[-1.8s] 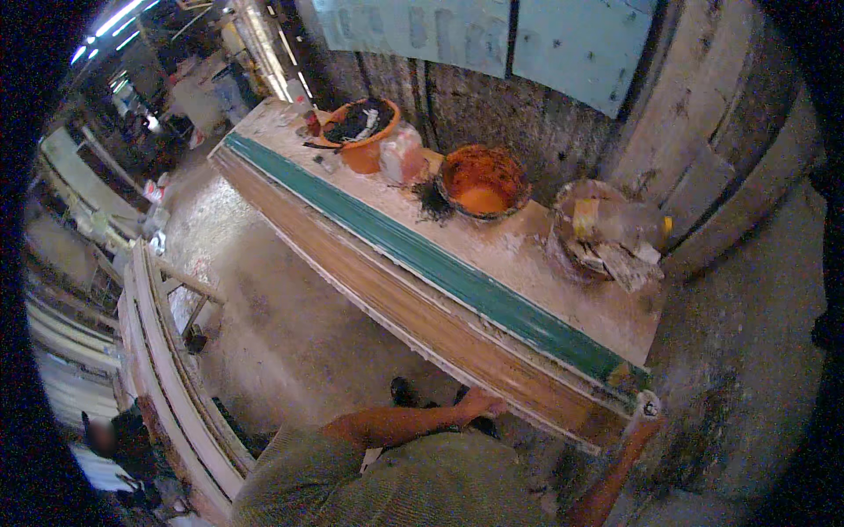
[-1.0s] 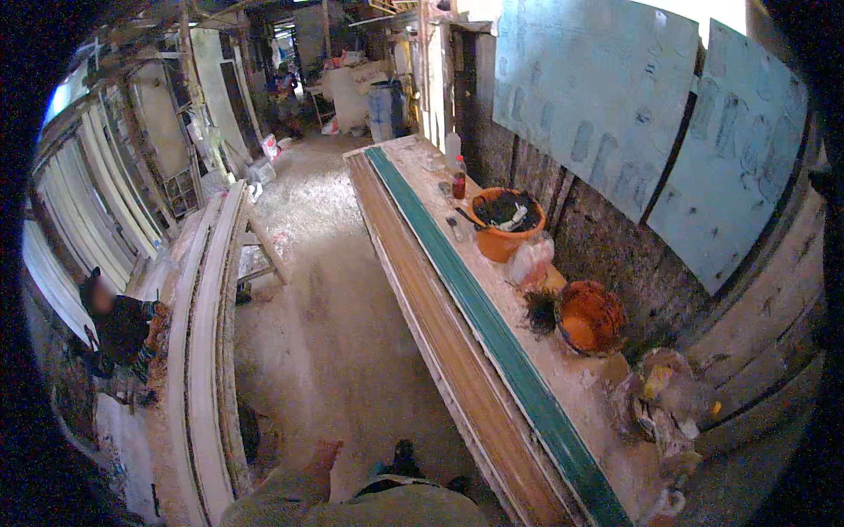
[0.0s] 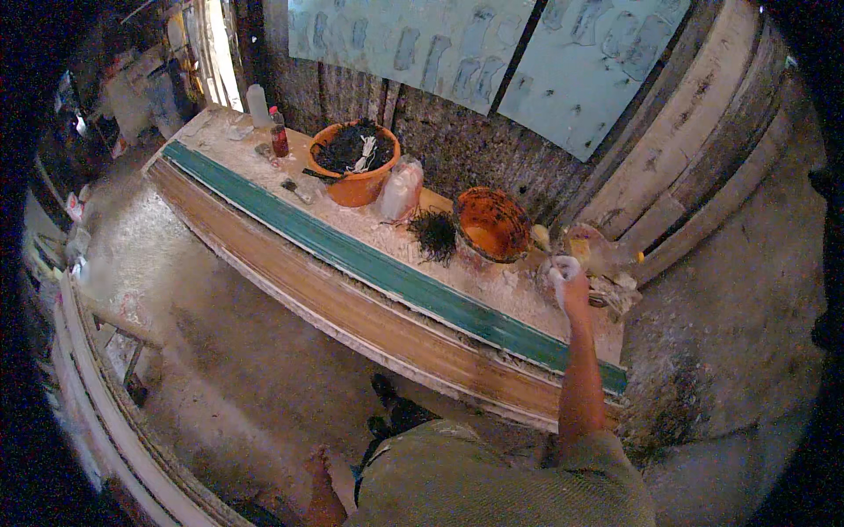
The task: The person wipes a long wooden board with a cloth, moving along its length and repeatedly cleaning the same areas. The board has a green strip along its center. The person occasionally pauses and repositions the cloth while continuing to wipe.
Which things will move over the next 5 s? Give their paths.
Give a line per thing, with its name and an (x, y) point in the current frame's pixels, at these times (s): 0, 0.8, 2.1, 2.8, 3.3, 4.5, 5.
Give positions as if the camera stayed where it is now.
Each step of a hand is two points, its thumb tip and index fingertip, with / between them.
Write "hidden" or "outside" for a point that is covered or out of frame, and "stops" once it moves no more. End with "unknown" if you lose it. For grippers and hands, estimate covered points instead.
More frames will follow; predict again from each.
paintbrush with yellowish bristles: (549, 253) (493, 253) (485, 242) (484, 243) (521, 206) (182, 124) (212, 120)
left hand: (313, 442)/(321, 442) (307, 423)/(310, 419) (314, 443)/(316, 444) (315, 444)/(317, 444) (316, 443)/(315, 441) (258, 428)/(262, 428) (256, 426)/(261, 426)
right hand: (552, 270)/(558, 259) (498, 259)/(503, 255) (489, 240)/(495, 239) (486, 246)/(491, 250) (518, 225)/(521, 227) (178, 145)/(182, 155) (199, 145)/(200, 156)

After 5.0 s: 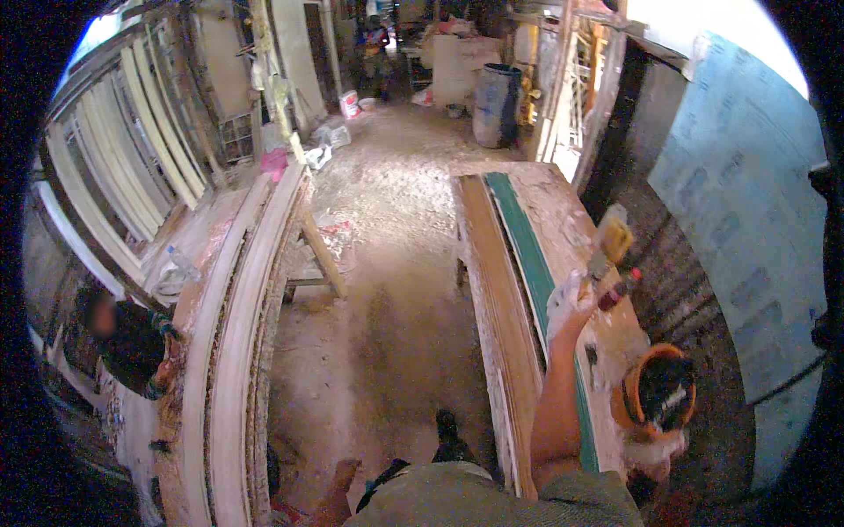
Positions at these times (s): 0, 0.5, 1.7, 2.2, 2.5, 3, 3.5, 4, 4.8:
paintbrush with yellowish bristles: (601, 263) (673, 491) hidden hidden hidden hidden outside (685, 469) (590, 236)
left hand: (362, 461)/(365, 462) (361, 513)/(365, 512) outside outside outside outside outside (385, 485)/(385, 485) (372, 372)/(373, 371)
right hand: (570, 274)/(562, 287) (631, 484)/(619, 488) unknown

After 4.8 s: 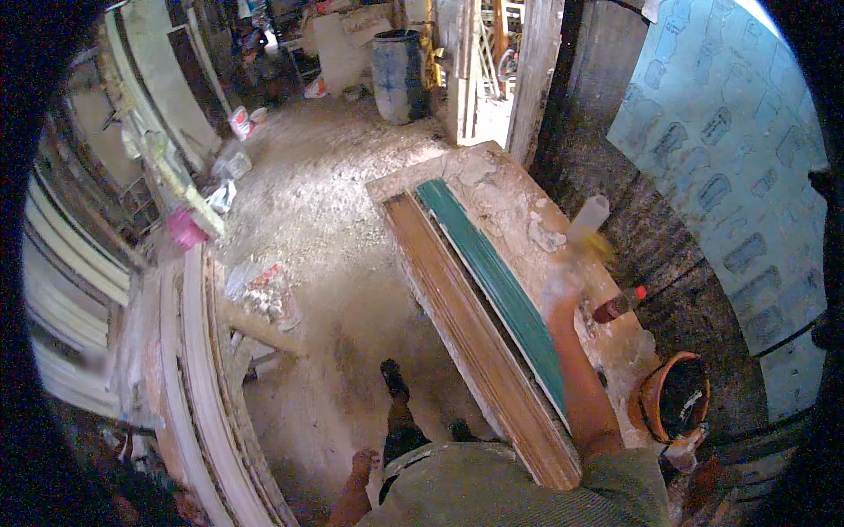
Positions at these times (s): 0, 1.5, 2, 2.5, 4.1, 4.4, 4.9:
paintbrush with yellowish bristles: (580, 260) (642, 342) (637, 472) (689, 523) outside (720, 520) (593, 480)
left hand: (373, 449)/(374, 445) (387, 477)/(390, 478) (406, 498)/(412, 495) outside outside outside (421, 522)/(422, 521)
right hand: (549, 282)/(548, 279) (597, 342)/(590, 342) (650, 472)/(651, 470) outside outside (684, 526)/(688, 523) (606, 485)/(606, 481)

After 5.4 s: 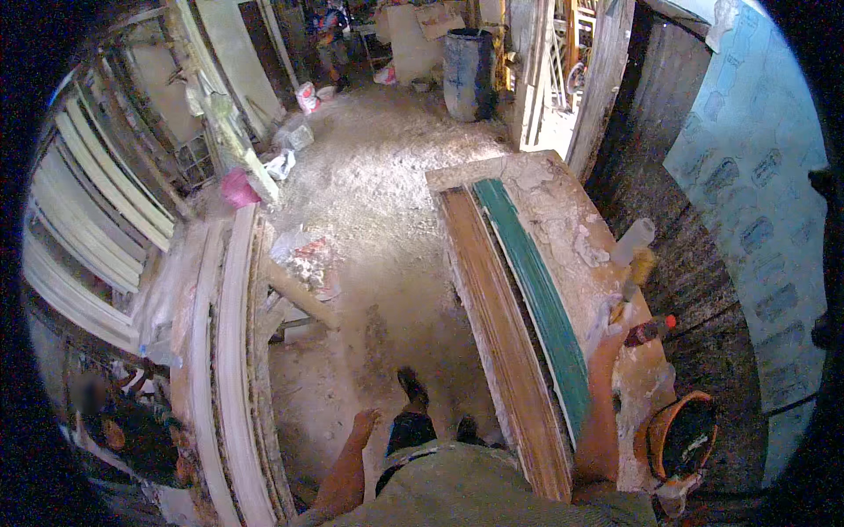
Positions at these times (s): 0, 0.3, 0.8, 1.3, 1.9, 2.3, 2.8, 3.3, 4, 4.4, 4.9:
paintbrush with yellowish bristles: (629, 290) (589, 179) (479, 246) (490, 292) (450, 189) (499, 347) (440, 197) (534, 444) (528, 439) outside outside
left hand: (378, 413)/(382, 412) (374, 392)/(375, 396) (358, 272)/(362, 277) (368, 282)/(368, 289) (387, 207)/(388, 212) (387, 219)/(385, 224) (384, 221)/(381, 225) (420, 229)/(421, 234) (436, 344)/(433, 341) (465, 419)/(461, 416) (491, 496)/(486, 491)
right hand: (597, 307)/(601, 304) (561, 199)/(562, 204) (482, 257)/(486, 256) (490, 283)/(496, 284) (448, 197)/(454, 195) (500, 344)/(506, 350) (437, 203)/(444, 202) (535, 446)/(533, 449) (526, 443)/(526, 444) outside outside

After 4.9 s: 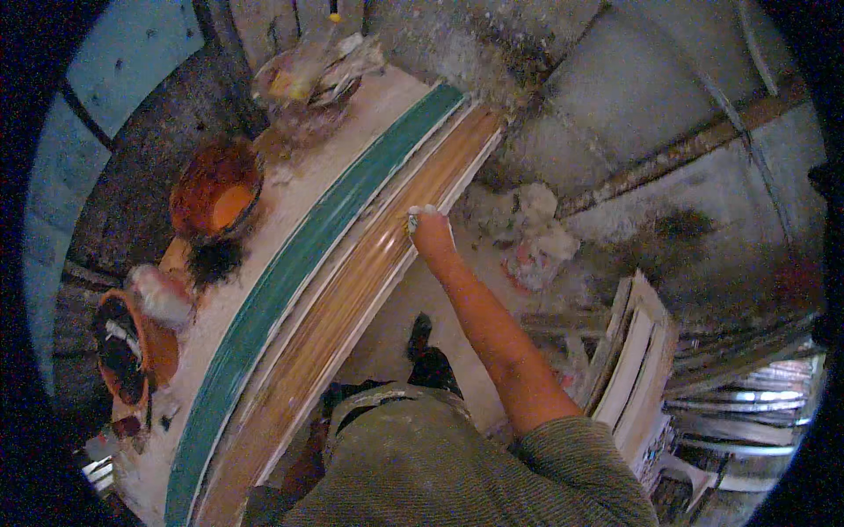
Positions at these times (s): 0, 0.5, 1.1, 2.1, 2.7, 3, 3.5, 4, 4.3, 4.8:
paintbrush with yellowish bristles: (410, 225) (483, 131) (449, 173) (293, 352) (213, 484) (200, 520) outside outside (218, 509) (217, 511)
left hand: (337, 407)/(339, 409) (381, 346)/(383, 350) (410, 333)/(411, 335) (445, 412)/(443, 408) (397, 487)/(397, 480) (366, 521)/(367, 516) outside outside outside outside
right hand: (412, 222)/(412, 218) (489, 133)/(489, 133) (449, 167)/(450, 168) (290, 349)/(286, 347) (210, 489)/(209, 487) (199, 523)/(196, 517) outside outside (223, 512)/(211, 506) (219, 514)/(216, 511)

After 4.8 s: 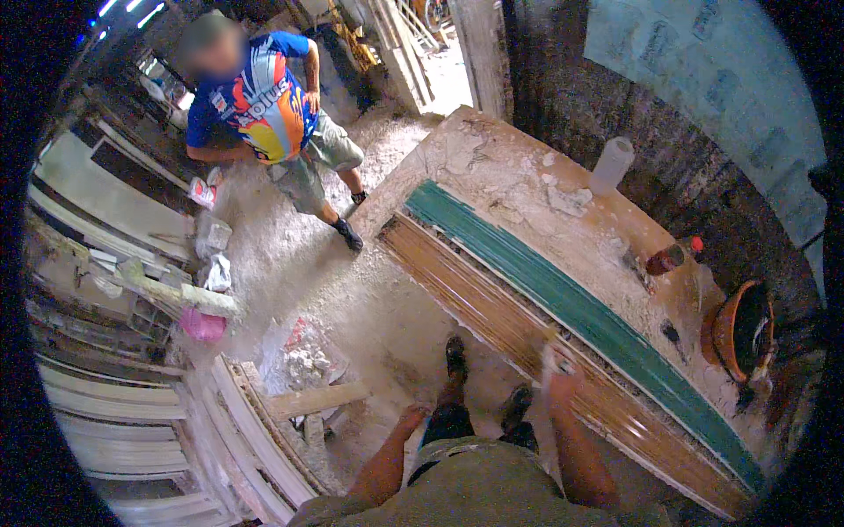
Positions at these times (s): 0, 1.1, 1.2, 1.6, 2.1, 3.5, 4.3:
paintbrush with yellowish bristles: (553, 349) (507, 310) (540, 338) (650, 427) (713, 468) (742, 505) (684, 444)
left hand: (428, 406)/(432, 406) (487, 370)/(478, 358) (525, 375)/(503, 358) (622, 427)/(605, 404) (671, 471)/(657, 455) (672, 487)/(666, 480) (627, 453)/(621, 441)
right hand: (549, 352)/(551, 346) (507, 316)/(511, 311) (540, 341)/(544, 335) (651, 430)/(654, 426) (713, 471)/(716, 469) (744, 501)/(748, 497) (688, 439)/(689, 435)

